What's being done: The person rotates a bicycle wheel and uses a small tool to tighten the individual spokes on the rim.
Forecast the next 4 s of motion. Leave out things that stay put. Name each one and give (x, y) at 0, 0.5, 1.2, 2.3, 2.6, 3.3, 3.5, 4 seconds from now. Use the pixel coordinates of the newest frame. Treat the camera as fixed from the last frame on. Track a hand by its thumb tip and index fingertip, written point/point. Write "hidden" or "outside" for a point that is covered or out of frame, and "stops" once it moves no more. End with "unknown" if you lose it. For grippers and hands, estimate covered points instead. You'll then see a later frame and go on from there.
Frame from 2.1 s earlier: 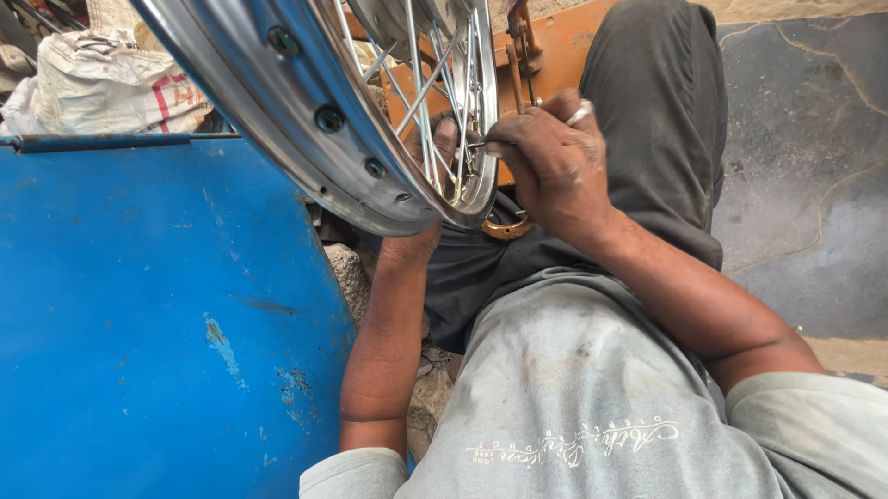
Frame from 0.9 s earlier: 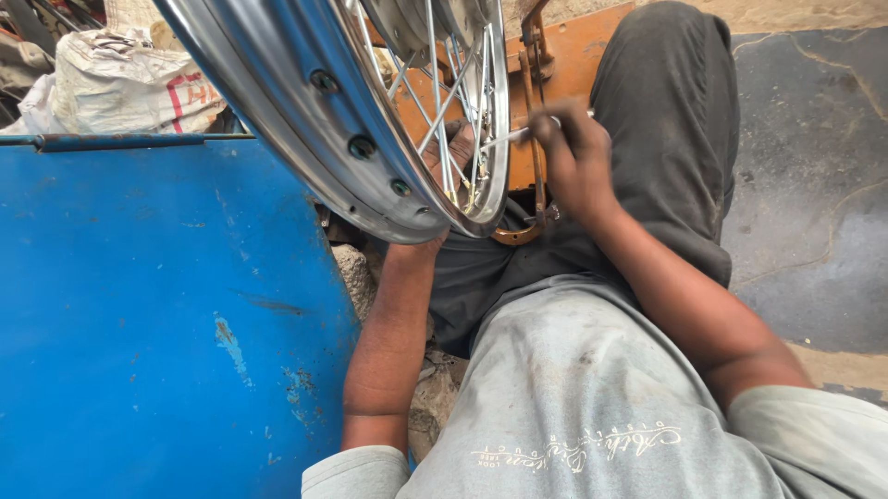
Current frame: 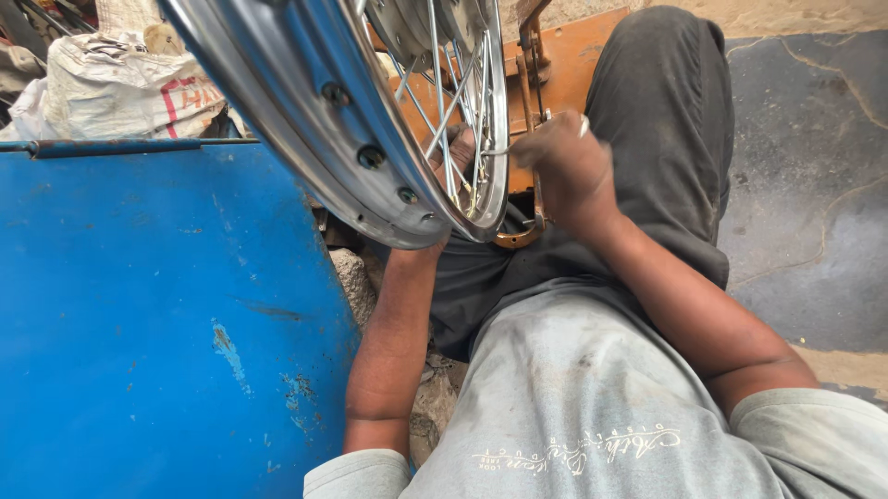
small metal spoke wrench: (508, 150) (503, 141) (503, 140) (490, 145) (531, 133) (509, 172) (510, 183) (526, 143)
left hand: (466, 135)/(474, 137) (458, 121)/(471, 103) (462, 134)/(472, 122) (458, 134)/(483, 139) (455, 169)/(440, 143) (455, 148)/(463, 153) (458, 149)/(463, 154) (451, 146)/(460, 147)
right hand: (526, 144)/(522, 147) (509, 143)/(511, 144) (533, 150)/(515, 146) (506, 158)/(503, 154) (565, 120)/(552, 124) (500, 183)/(490, 178) (503, 187)/(500, 177) (531, 143)/(531, 138)

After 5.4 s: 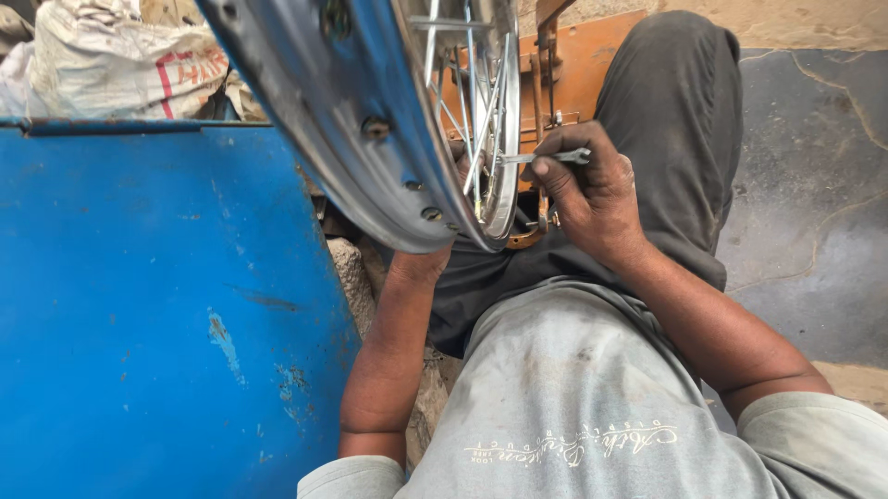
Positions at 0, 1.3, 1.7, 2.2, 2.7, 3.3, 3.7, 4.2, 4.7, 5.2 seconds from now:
chrome spoked wheel: (391, 108) (373, 107) (382, 103) (385, 100) (383, 98) (383, 104) (383, 105) (396, 109) (382, 102) (391, 105)
small metal spoke wrench: (544, 158) (514, 193) (510, 122) (502, 169) (510, 168) (503, 183) (502, 180) (521, 145) (529, 143) (602, 146)
left hand: (453, 191)/(446, 155) (451, 172)/(463, 164) (452, 166)/(465, 153) (439, 166)/(458, 147) (434, 177)/(460, 151) (449, 166)/(480, 137) (458, 189)/(458, 170) (470, 194)/(476, 162) (461, 132)/(487, 134) (321, 190)/(306, 152)
right hand: (536, 162)/(541, 153) (523, 213)/(502, 183) (525, 91)/(506, 106) (507, 184)/(515, 172) (508, 197)/(516, 177) (512, 216)/(512, 188) (510, 226)/(502, 195) (543, 127)/(530, 123) (536, 141)/(545, 138) (650, 102)/(639, 119)

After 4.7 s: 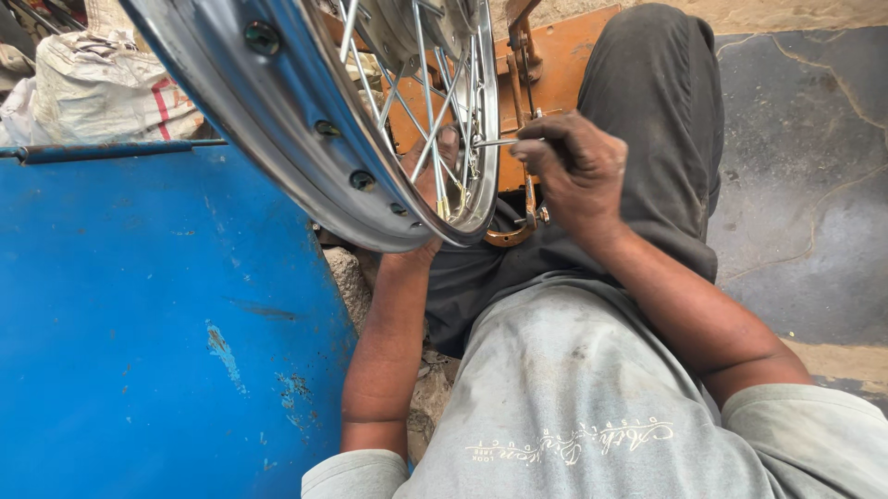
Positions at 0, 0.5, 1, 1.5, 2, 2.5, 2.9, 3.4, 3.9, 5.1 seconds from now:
chrome spoked wheel: (361, 108) (366, 112) (399, 92) (397, 91) (398, 90) (423, 66) (432, 43) (424, 32) (391, 85) (396, 134)
small metal spoke wrench: (508, 141) (581, 141) (570, 179) (571, 180) (578, 180) (615, 193) (621, 170) (612, 156) hidden hidden
left hand: (441, 134)/(467, 134) (301, 199)/(286, 162) (454, 212)/(437, 194) (430, 233)/(403, 219) (469, 226)/(447, 216) (480, 207)/(460, 187) (477, 200)/(456, 172) (461, 204)/(444, 166) (315, 132)/(284, 102) (448, 229)/(411, 212)
right hand: (514, 139)/(523, 135) (625, 95)/(616, 112) (601, 135)/(593, 155) (597, 141)/(592, 156) (612, 139)/(602, 153) (657, 143)/(628, 162) (615, 162)/(607, 170) (594, 154)/(591, 152) (503, 72)/(515, 18) (499, 70)/(504, 51)

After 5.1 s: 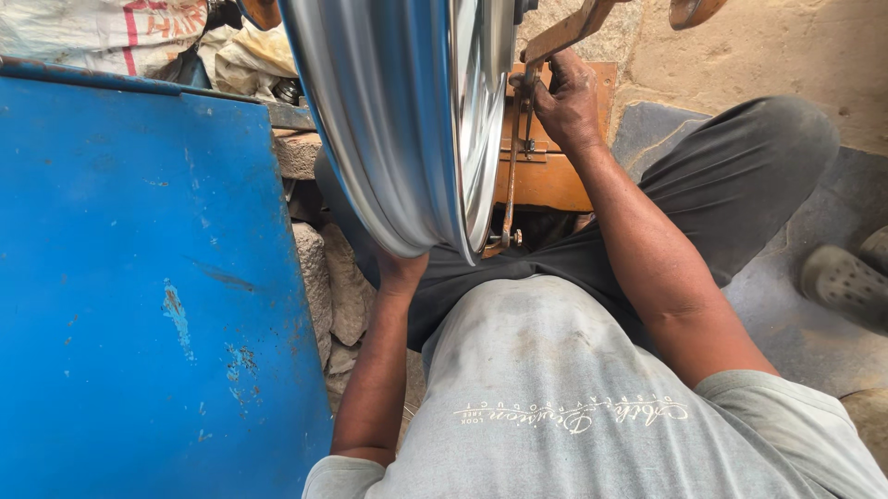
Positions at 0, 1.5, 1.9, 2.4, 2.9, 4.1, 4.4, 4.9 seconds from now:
chrome spoked wheel: (405, 114) (403, 117) (400, 111) (372, 113) (375, 107) (369, 115) (360, 117) (377, 121)
small metal spoke wrench: hidden hidden hidden (518, 158) (512, 156) (499, 161) (497, 166) (525, 152)
left hand: (438, 219)/(404, 194) (423, 280)/(383, 228) (422, 247)/(404, 213) (468, 142)/(473, 133) (475, 139)/(488, 140) (473, 141)/(491, 148) (469, 135)/(482, 142) (476, 137)/(484, 137)
right hand: (514, 77)/(523, 60) (519, 74)/(528, 59) (545, 81)/(593, 32) (521, 167)/(525, 155) (530, 155)/(522, 151) (517, 149)/(505, 151) (514, 171)/(511, 166) (550, 137)/(542, 139)

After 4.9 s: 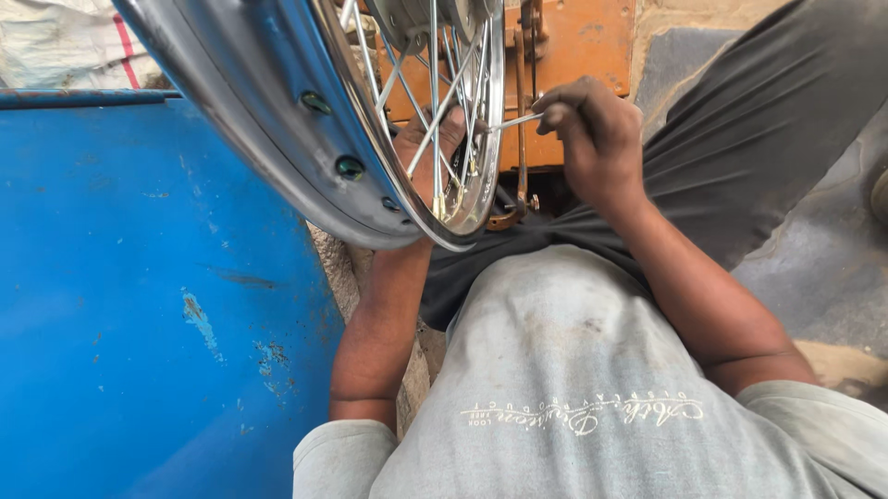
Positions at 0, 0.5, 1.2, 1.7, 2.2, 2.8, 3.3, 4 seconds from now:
chrome spoked wheel: (354, 108) (358, 103) (349, 107) (355, 115) (339, 105) (316, 105) (326, 113) (326, 112)
small metal spoke wrench: (519, 121) (512, 120) (487, 155) (507, 144) (500, 169) (503, 152) (479, 187) (484, 188)
left hand: (461, 112)/(471, 111) (462, 115)/(470, 113) (459, 120)/(469, 114) (470, 124)/(479, 121) (436, 129)/(455, 112) (428, 141)/(442, 142) (429, 138)/(449, 123) (427, 137)/(450, 117)
right hand: (546, 101)/(536, 104) (529, 99)/(522, 105) (509, 166)/(497, 158) (529, 130)/(518, 134) (516, 171)/(516, 171) (537, 134)/(525, 140) (485, 243)/(472, 198) (499, 221)/(480, 203)

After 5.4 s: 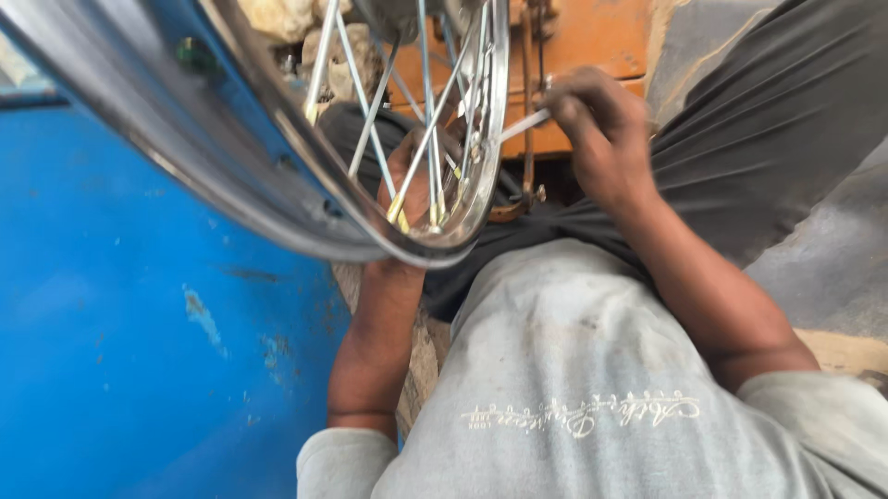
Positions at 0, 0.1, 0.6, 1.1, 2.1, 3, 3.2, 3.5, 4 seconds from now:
chrome spoked wheel: (312, 114) (313, 113) (313, 112) (308, 126) (336, 118) (315, 113) (307, 116) (326, 113) (330, 110)
small metal spoke wrench: (524, 125) (509, 162) (513, 135) (482, 175) (506, 137) (503, 114) (506, 119) (509, 118) (494, 148)
left hand: (412, 146)/(440, 129) (412, 144)/(440, 127) (402, 153)/(433, 133) (423, 126)/(460, 101) (415, 121)/(460, 114) (419, 127)/(459, 110) (414, 127)/(454, 110) (414, 144)/(451, 126) (411, 148)/(444, 126)
right hand: (550, 110)/(539, 116) (556, 142)/(545, 150) (539, 117)/(529, 118) (494, 193)/(485, 180) (537, 128)/(524, 133) (532, 82)/(520, 85) (536, 106)/(536, 105) (534, 101)/(524, 111) (511, 145)/(505, 143)

